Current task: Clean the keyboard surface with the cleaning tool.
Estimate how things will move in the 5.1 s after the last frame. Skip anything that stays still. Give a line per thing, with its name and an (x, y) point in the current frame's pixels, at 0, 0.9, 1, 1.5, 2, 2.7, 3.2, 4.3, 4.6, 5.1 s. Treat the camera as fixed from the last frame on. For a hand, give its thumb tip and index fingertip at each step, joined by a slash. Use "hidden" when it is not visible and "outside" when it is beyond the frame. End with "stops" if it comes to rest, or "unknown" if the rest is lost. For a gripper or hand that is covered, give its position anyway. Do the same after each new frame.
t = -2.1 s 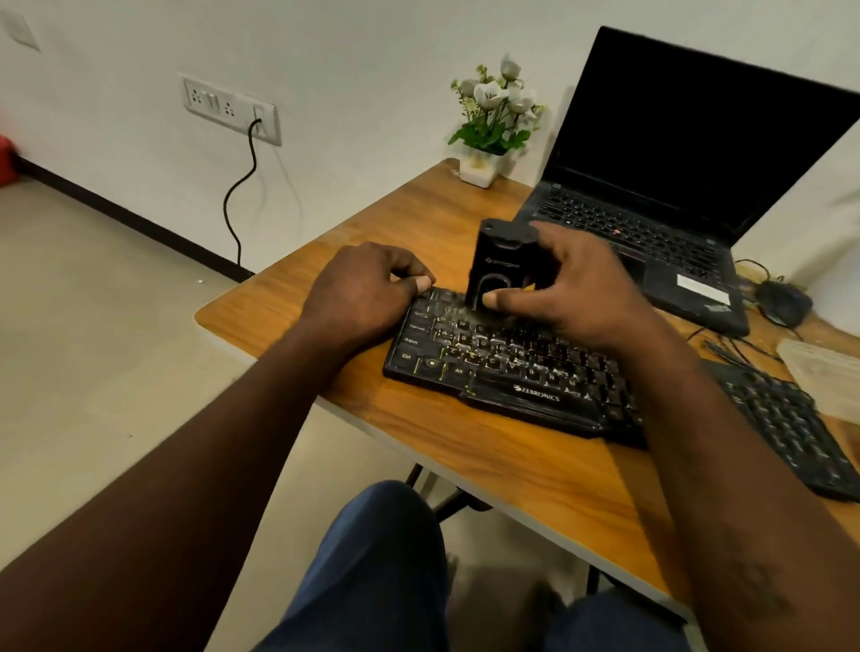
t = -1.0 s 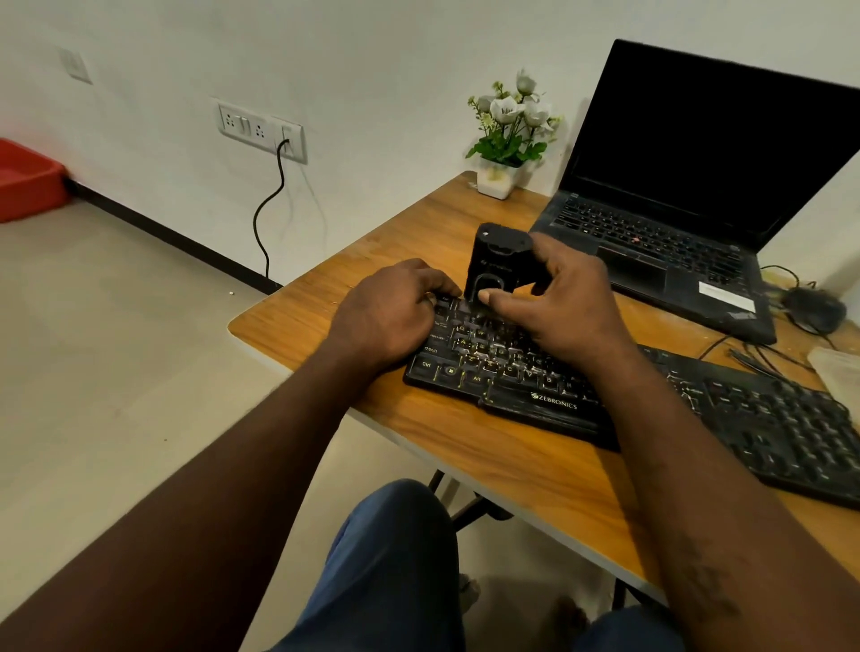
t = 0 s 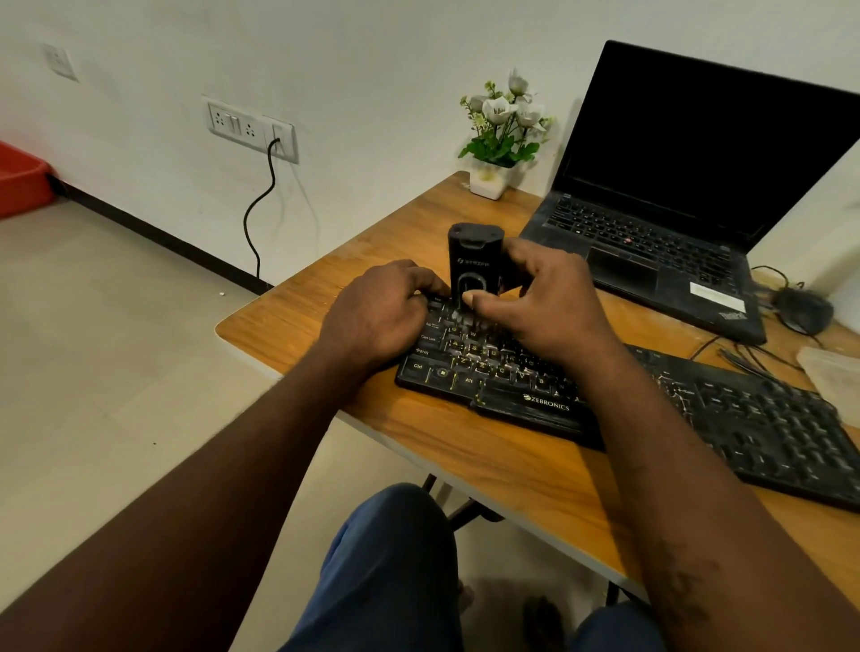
black keyboard cleaning brush: (476, 266) (486, 258) (462, 289) (483, 264) (472, 291) (476, 315) (483, 281) (495, 298) (514, 312) (510, 321)
right hand: (469, 294)/(481, 243) (474, 284)/(491, 239) (458, 318)/(463, 267) (474, 291)/(487, 240) (464, 322)/(470, 270) (472, 351)/(468, 297) (469, 317)/(481, 267) (479, 333)/(486, 282) (499, 349)/(513, 316) (496, 356)/(511, 322)

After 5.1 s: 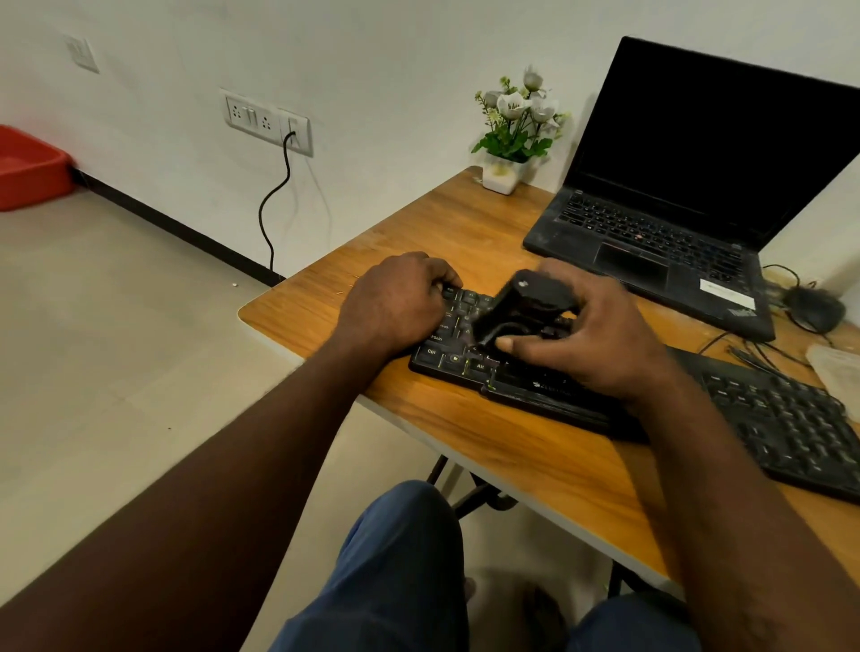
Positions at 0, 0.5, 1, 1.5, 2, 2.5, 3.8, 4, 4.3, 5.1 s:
black keyboard cleaning brush: (521, 312) (517, 306) (508, 292) (485, 302) (481, 313) (505, 316) (491, 334) (549, 331) (539, 320) (514, 329)
left hand: (435, 277)/(461, 279) (436, 278)/(458, 280) (437, 280)/(459, 281) (441, 280)/(453, 281) (440, 281)/(458, 285) (435, 278)/(454, 283) (441, 281)/(455, 286) (436, 277)/(455, 282) (458, 279)/(455, 276) (475, 286)/(462, 264)
right hand: (507, 346)/(522, 313) (505, 342)/(511, 305) (493, 328)/(503, 286) (482, 336)/(488, 293) (474, 345)/(488, 311) (491, 345)/(505, 315) (491, 367)/(479, 314) (547, 372)/(538, 302) (532, 353)/(533, 288) (517, 353)/(513, 306)

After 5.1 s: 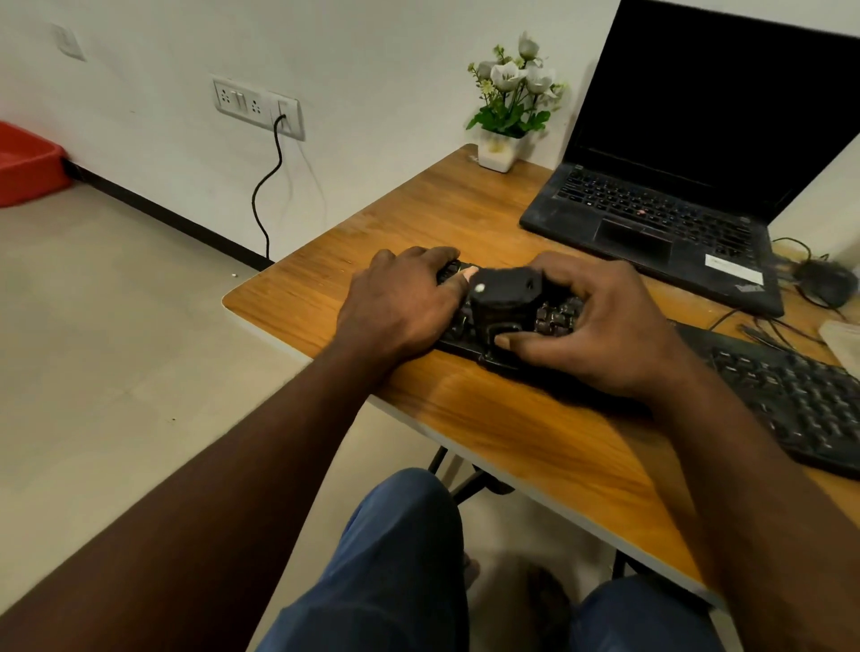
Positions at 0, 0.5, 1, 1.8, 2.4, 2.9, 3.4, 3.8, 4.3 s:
black keyboard cleaning brush: (507, 309) (518, 283) (518, 277) (580, 336) (538, 362) (684, 399) (614, 389) (761, 397) (556, 279)
black Zebronics keyboard: (637, 363) (636, 365) (637, 365) (633, 365) (634, 361) (632, 360) (639, 360) (638, 362) (655, 367)
left hand: (467, 266)/(455, 244) (471, 265)/(455, 245) (471, 264)/(455, 244) (485, 278)/(473, 241) (490, 285)/(481, 260) (478, 285)/(478, 261) (477, 289)/(477, 270) (478, 289)/(475, 269) (474, 279)/(474, 255)
right hand: (509, 334)/(506, 286) (508, 315)/(516, 258) (510, 312)/(520, 254) (560, 370)/(574, 325) (506, 382)/(521, 339) (660, 425)/(682, 363) (585, 413)/(607, 370) (711, 425)/(766, 358) (544, 305)/(556, 251)

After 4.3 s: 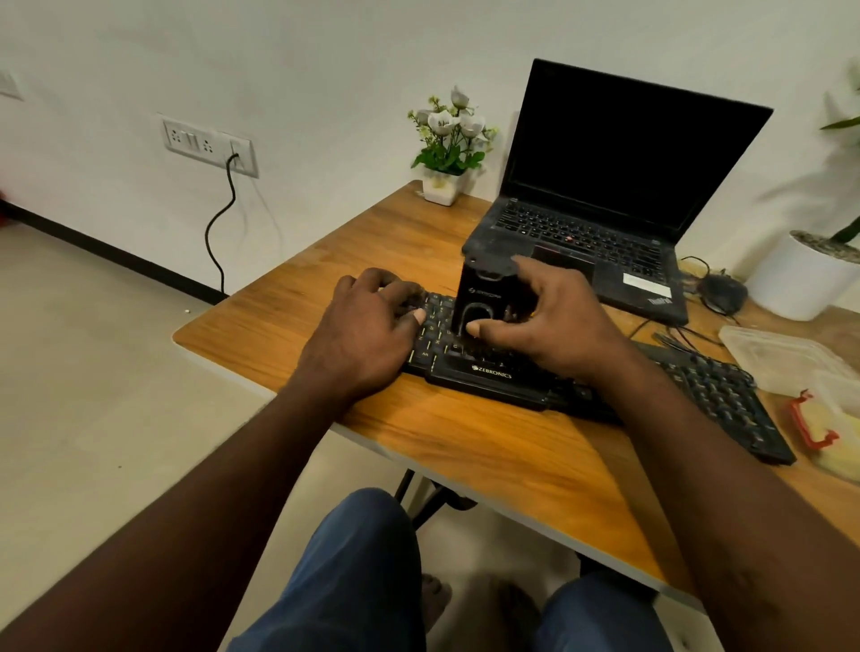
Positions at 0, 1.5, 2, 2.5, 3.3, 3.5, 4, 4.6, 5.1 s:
black keyboard cleaning brush: (486, 300) (457, 269) (451, 272) (481, 271) (466, 278) (482, 261) (456, 295) (469, 266) (458, 289)
left hand: (416, 304)/(416, 282) (418, 270)/(418, 280) stops
right hand: (477, 324)/(485, 276) (440, 298)/(455, 267) (438, 300)/(456, 269) (473, 297)/(480, 257) (460, 305)/(466, 271) (472, 285)/(486, 245) (456, 320)/(455, 281) (459, 295)/(470, 259) (451, 318)/(451, 269)

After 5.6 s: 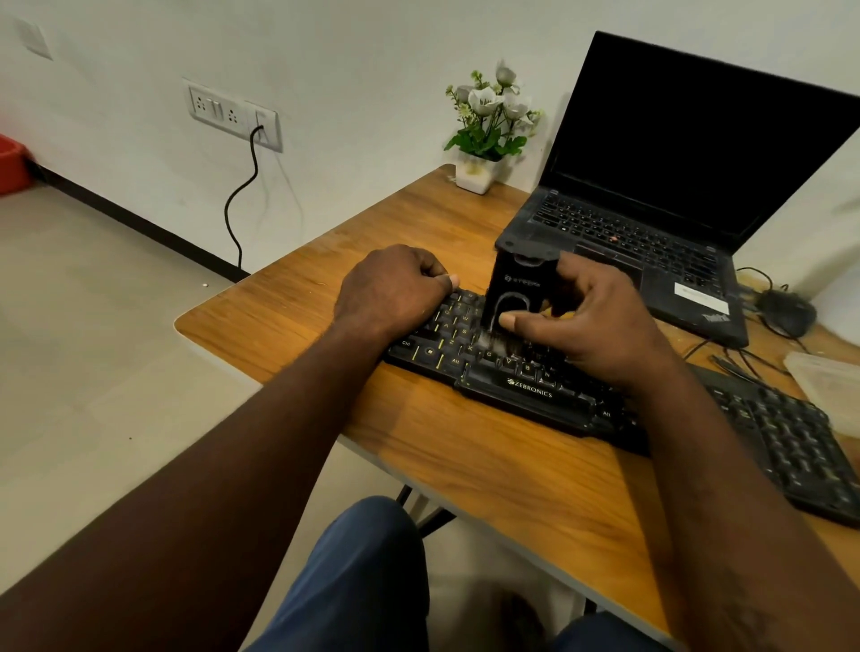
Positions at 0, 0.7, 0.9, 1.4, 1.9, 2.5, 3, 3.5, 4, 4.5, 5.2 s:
black keyboard cleaning brush: (520, 289) (517, 302) (524, 284) (523, 282) (537, 271) (565, 281) (485, 273) (564, 278) (563, 276) (526, 271) (570, 261)
right hand: (508, 320)/(516, 269) (510, 333)/(508, 281) (512, 317)/(520, 267) (509, 309)/(521, 261) (520, 292)/(539, 255) (545, 311)/(564, 254) (472, 298)/(487, 253) (544, 305)/(563, 246) (545, 299)/(566, 249) (517, 297)/(531, 253) (552, 283)/(576, 237)

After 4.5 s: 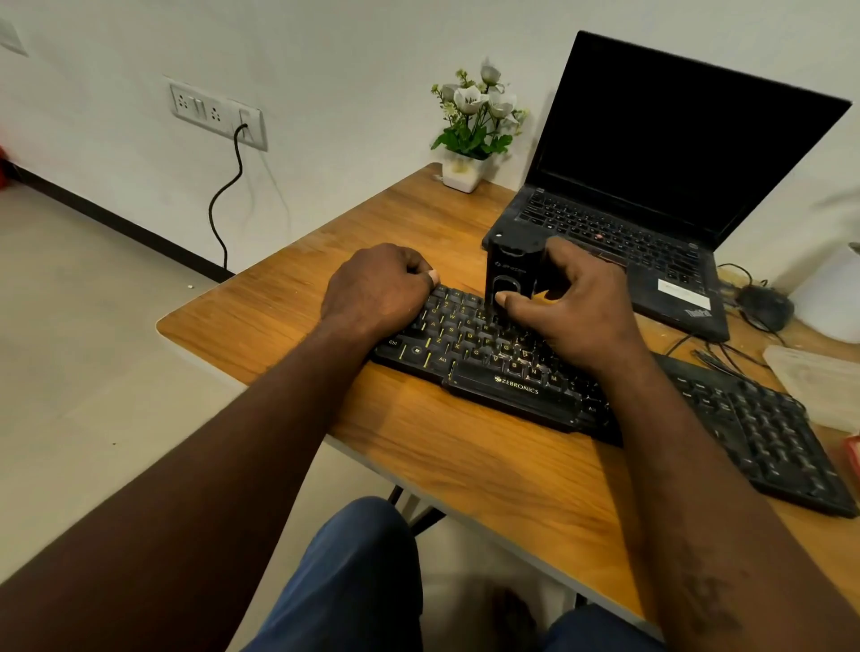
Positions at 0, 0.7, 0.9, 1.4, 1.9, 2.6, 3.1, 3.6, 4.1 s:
black keyboard cleaning brush: (513, 269) (556, 259) (541, 268) (565, 268) (547, 274) (510, 291) (521, 292) (519, 279) (525, 288)
right hand: (504, 294)/(517, 251) (539, 280)/(562, 234) (529, 290)/(547, 246) (547, 293)/(567, 249) (528, 298)/(550, 245) (497, 322)/(505, 268) (517, 318)/(521, 273) (515, 308)/(520, 279) (522, 311)/(528, 292)

